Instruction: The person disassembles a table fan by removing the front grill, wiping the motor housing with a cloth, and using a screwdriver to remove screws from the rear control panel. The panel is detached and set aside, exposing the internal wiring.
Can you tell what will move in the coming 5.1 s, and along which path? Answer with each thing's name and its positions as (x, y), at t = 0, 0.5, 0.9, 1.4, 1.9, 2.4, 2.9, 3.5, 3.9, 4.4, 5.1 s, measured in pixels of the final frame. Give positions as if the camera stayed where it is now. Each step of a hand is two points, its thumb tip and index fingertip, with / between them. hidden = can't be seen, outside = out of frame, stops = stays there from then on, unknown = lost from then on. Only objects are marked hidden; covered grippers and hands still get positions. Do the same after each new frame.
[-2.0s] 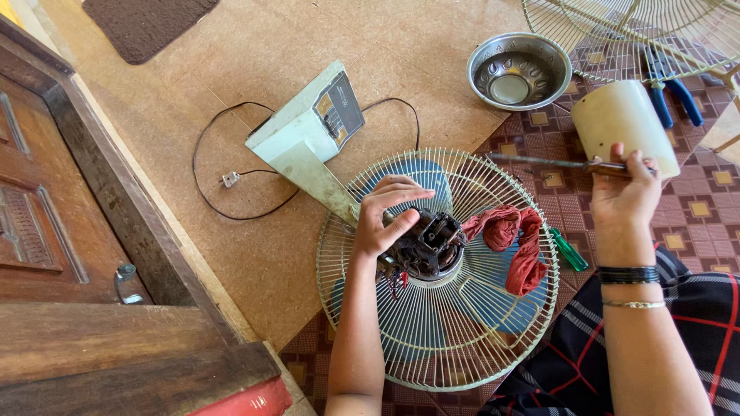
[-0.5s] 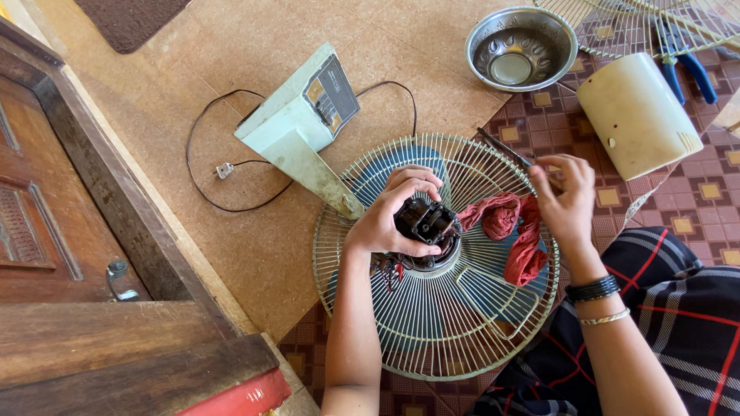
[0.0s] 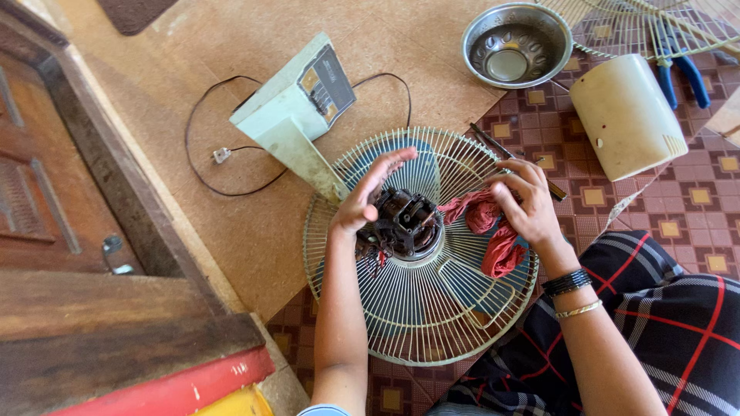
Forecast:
red cloth rag: (490, 225) (512, 224) (524, 248) (510, 254) (504, 250) (501, 254) (538, 211) (516, 180) (545, 143) (538, 156) (538, 156)
left hand: (369, 214)/(411, 152) (513, 270)/(494, 246) (503, 258)/(501, 256) (517, 267)/(500, 259) (503, 256)/(494, 238) (509, 262)/(496, 259) (517, 266)/(495, 221) (514, 254)/(488, 219) (509, 253)/(487, 222) (522, 269)/(494, 226) (438, 275)/(408, 261)
right hand: (492, 186)/(490, 177) (516, 197)/(525, 188) (533, 213)/(535, 226) (489, 221)/(507, 234) (515, 226)/(508, 226) (505, 215)/(504, 236) (575, 180)/(561, 177) (517, 187)/(531, 177) (539, 153)/(555, 138) (504, 193)/(502, 177) (490, 224)/(495, 179)

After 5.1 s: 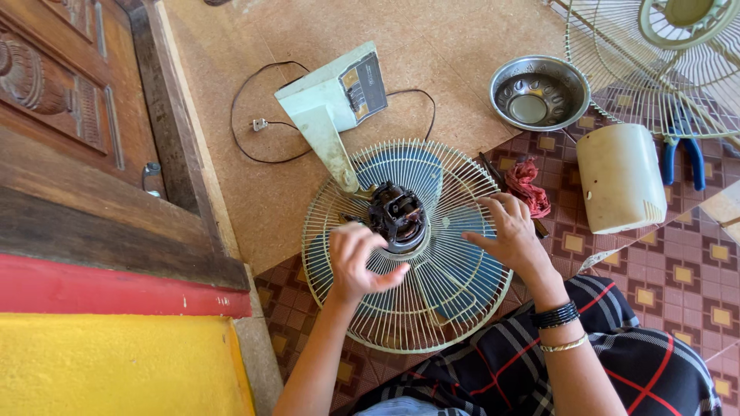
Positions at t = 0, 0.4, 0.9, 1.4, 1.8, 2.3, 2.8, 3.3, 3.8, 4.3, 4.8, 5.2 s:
pale green table fan: (371, 201) (371, 201) (370, 202) (375, 196) (360, 190) (364, 139) (350, 130) (356, 129) (363, 134) (358, 125) (337, 123) (338, 130)
left hand: (403, 261)/(382, 243) (324, 160)/(308, 165) (358, 158)/(324, 163) (360, 151)/(333, 148) (371, 139)/(350, 98) (401, 136)/(424, 48) (358, 155)/(416, 119) (359, 147)/(406, 107) (415, 147)/(438, 123) (420, 133)/(431, 112) (398, 138)/(413, 122) (402, 162)/(419, 129)
right hand: (464, 237)/(479, 199) (451, 243)/(464, 202) (444, 243)/(456, 205) (479, 230)/(506, 215) (465, 241)/(500, 225) (470, 254)/(486, 226) (487, 257)/(485, 241) (463, 220)/(476, 179) (485, 221)/(463, 201) (441, 248)/(451, 200) (409, 245)/(413, 207) (409, 240)/(412, 215)

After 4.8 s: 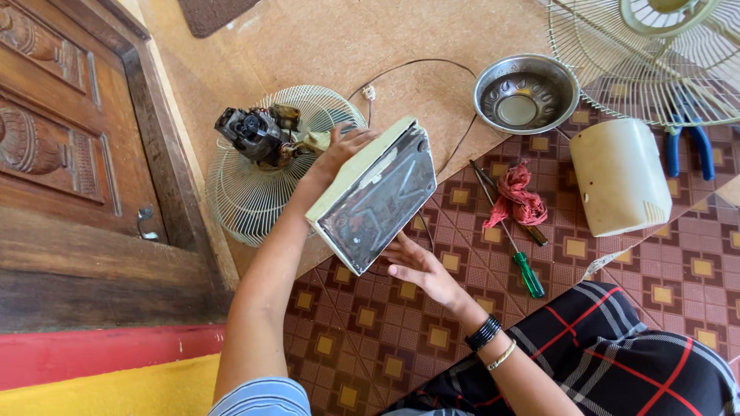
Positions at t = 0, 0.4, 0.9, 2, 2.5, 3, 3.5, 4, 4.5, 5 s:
brown-handled screwdriver: (508, 203) (508, 203) (508, 203) (508, 203) (508, 203) (508, 203) (508, 203) (508, 203) (500, 195) (425, 214)
red cloth rag: (517, 198) (517, 198) (517, 198) (517, 198) (517, 198) (507, 178) (515, 180) (517, 174) (526, 199) (526, 199)
left hand: (372, 160)/(384, 142) (381, 182)/(392, 148) (357, 182)/(379, 165) (378, 225)/(373, 212) (370, 229)/(363, 217) (357, 240)/(361, 216) (349, 244)/(359, 219) (350, 244)/(359, 218) (350, 243)/(348, 247) (351, 248)/(354, 246)
right hand: (392, 269)/(395, 227) (396, 261)/(398, 233) (401, 257)/(406, 231) (399, 265)/(396, 239) (402, 253)/(395, 246) (505, 193)/(514, 175) (521, 195)/(524, 177) (512, 196)/(509, 192) (500, 209)/(504, 191) (434, 230)/(434, 213)

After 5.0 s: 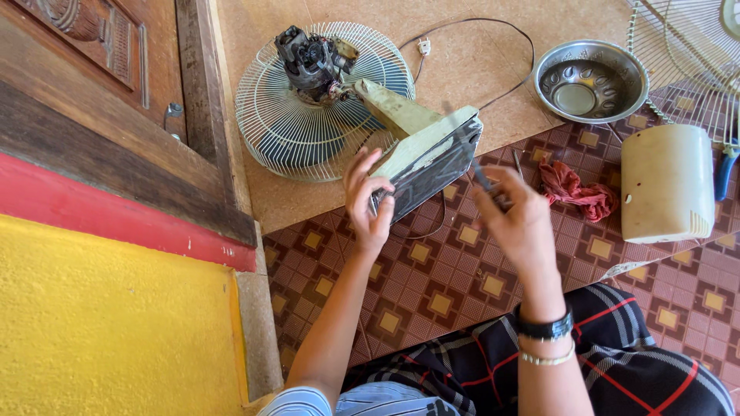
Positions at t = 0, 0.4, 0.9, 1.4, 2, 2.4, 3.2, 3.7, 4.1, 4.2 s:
pale green table fan: (355, 97) (355, 97) (355, 97) (355, 81) (378, 70) (367, 71) stops
brown-handled screwdriver: (478, 170) (439, 232) (433, 244) (392, 233) (390, 212) (385, 210) (387, 217) (381, 230) stops
left hand: (389, 191)/(391, 191) (392, 209)/(399, 202) (374, 173)/(364, 160) (341, 137)/(356, 137) (359, 117)/(377, 120) (341, 162)/(332, 155) (364, 162)/(378, 173) (369, 168)/(381, 176) stops
right hand: (480, 191)/(484, 175) (445, 256)/(447, 234) (444, 264)/(438, 243) (396, 251)/(394, 227) (394, 221)/(388, 218) (392, 220)/(387, 232) (390, 225)/(378, 229) (387, 228)/(379, 230) stops

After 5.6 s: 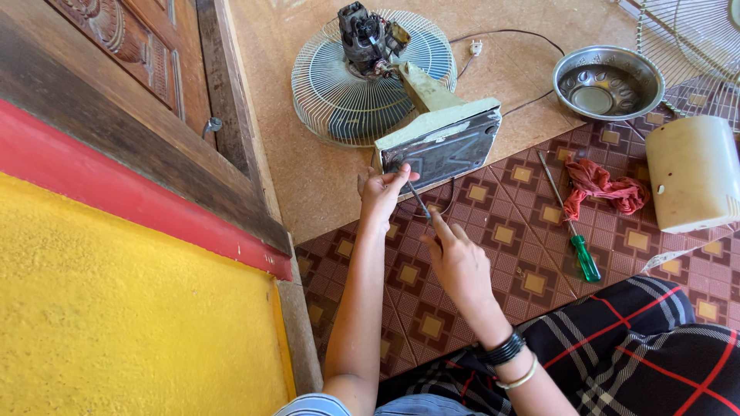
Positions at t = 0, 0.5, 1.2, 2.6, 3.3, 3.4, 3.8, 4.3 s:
brown-handled screwdriver: (430, 218) (429, 223) (427, 227) (448, 205) (443, 220) (450, 221) stops
left hand: (407, 168)/(413, 176) (413, 170)/(413, 179) (408, 169)/(414, 178) (402, 165)/(395, 175) (395, 164)/(412, 165) (387, 166)/(404, 171) (386, 144)/(386, 134) (381, 142)/(383, 133)
right hand: (423, 235)/(434, 208) (427, 232)/(428, 220) (421, 236)/(412, 219) (445, 220)/(452, 217) (438, 205)/(447, 196) (435, 193)/(443, 188) (408, 158)/(402, 168) (397, 161)/(401, 160)

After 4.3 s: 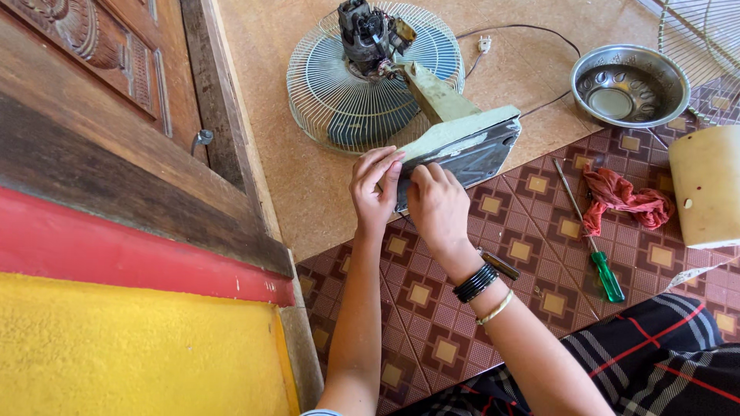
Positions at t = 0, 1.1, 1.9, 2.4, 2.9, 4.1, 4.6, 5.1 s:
small black rubber foot with screw: hidden (400, 172) (401, 172) (399, 173) (399, 174) (476, 205) (482, 204) (489, 204)
left hand: (397, 162)/(400, 152) (380, 173)/(390, 147) (381, 173)/(390, 147) (381, 175)/(389, 148) (381, 173)/(389, 147) (401, 170)/(401, 157) (404, 177)/(406, 158) (402, 176)/(372, 159)
right hand: (413, 182)/(418, 181) (404, 170)/(407, 178) (404, 176)/(410, 170) (403, 177)/(411, 172) (405, 179)/(411, 174) (484, 204)/(490, 198) (483, 216)/(483, 202) (490, 167)/(501, 127)

